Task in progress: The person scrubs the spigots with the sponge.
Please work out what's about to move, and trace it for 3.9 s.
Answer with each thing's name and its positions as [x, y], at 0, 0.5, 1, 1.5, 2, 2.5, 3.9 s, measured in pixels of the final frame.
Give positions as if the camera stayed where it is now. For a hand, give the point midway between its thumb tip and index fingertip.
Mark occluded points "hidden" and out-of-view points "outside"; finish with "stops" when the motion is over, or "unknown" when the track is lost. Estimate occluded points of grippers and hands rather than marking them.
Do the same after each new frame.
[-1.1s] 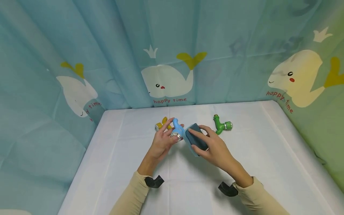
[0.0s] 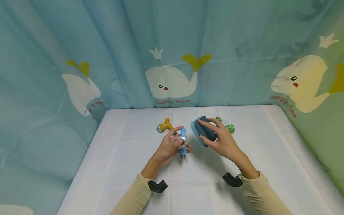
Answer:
blue spigot: [183, 142] [184, 140] [183, 139] [182, 138] [182, 134] [182, 131] [191, 140]
blue two-layer sponge: [204, 131] [209, 131] [203, 132] [196, 134] [202, 128] stops
right hand: [200, 130] [206, 131] [200, 134] [193, 138] [198, 132] [195, 127] [198, 130]

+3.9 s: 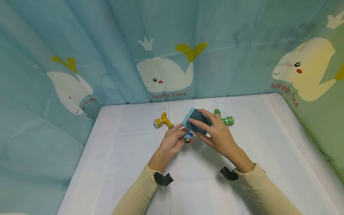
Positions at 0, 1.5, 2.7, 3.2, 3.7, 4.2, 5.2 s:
blue spigot: [188, 137] [191, 121] [187, 121] stops
yellow spigot: [163, 121] [163, 121] [167, 123] [168, 119] [169, 125] [176, 137] [176, 131]
blue two-layer sponge: [197, 122] [239, 123] [237, 128] [230, 129] [226, 130] [187, 130] [193, 130]
left hand: [187, 126] [192, 116] [168, 124] [169, 119] [169, 123] [177, 129] [177, 130]
right hand: [195, 127] [237, 126] [234, 132] [228, 132] [222, 133] [185, 133] [188, 132]

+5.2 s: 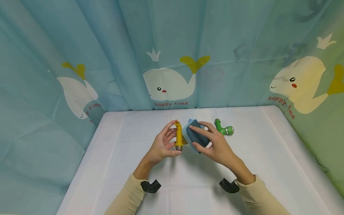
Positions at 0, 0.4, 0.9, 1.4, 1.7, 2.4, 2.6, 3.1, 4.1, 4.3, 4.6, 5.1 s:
yellow spigot: [179, 136] [178, 136] [179, 137] [181, 140] [181, 141] [176, 134] [176, 126] [181, 141] [182, 147] stops
blue two-layer sponge: [196, 136] [193, 137] [194, 138] [196, 135] [196, 138] [195, 134] [187, 142] [196, 131] [194, 131] [192, 130] [193, 130] [200, 128]
left hand: [180, 135] [178, 135] [179, 137] [180, 141] [180, 142] [176, 133] [178, 135] [181, 141] [184, 146] [184, 146] [183, 146] [186, 149]
right hand: [191, 138] [190, 139] [190, 138] [191, 134] [190, 135] [189, 136] [186, 141] [190, 137] [190, 138] [189, 138] [190, 137] [194, 131]

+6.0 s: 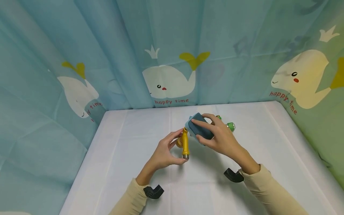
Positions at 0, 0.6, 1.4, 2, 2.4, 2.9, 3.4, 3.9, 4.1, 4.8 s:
yellow spigot: [185, 143] [182, 141] [177, 133] [179, 131] [180, 139] [180, 133] [180, 137] [179, 139] [180, 139] [177, 136]
blue two-layer sponge: [199, 127] [193, 141] [196, 142] [195, 136] [191, 135] [198, 134] [204, 134] [209, 134] [210, 133] [199, 135]
left hand: [185, 144] [183, 142] [178, 136] [179, 133] [180, 133] [178, 133] [178, 135] [173, 136] [177, 136] [175, 134]
right hand: [194, 130] [190, 136] [191, 143] [192, 137] [190, 137] [194, 135] [201, 135] [206, 134] [209, 133] [201, 131]

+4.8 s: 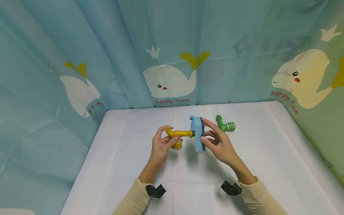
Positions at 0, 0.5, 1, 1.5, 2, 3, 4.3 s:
blue two-layer sponge: [199, 134] [200, 135] [198, 136] [197, 135] [195, 133] [199, 137] [193, 141]
left hand: [176, 133] [174, 131] [172, 130] [171, 130] [170, 130] [165, 128] [181, 134]
right hand: [202, 130] [202, 130] [201, 131] [199, 130] [198, 128] [200, 132] [189, 141]

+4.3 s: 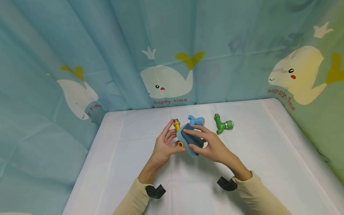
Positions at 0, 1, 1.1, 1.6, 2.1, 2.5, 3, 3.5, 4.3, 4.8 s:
yellow spigot: [177, 129] [178, 136] [177, 136] [179, 137] [173, 130] [173, 131] [173, 135] [176, 137] stops
blue two-layer sponge: [190, 140] [192, 136] [193, 137] [195, 137] [192, 136] [196, 132] [197, 133] [192, 134] [194, 134] [196, 136]
left hand: [178, 133] [176, 135] [177, 135] [178, 136] [170, 128] [167, 126] [173, 133] [175, 134] [172, 132] [172, 132]
right hand: [187, 140] [188, 135] [188, 135] [190, 136] [190, 134] [192, 132] [195, 132] stops

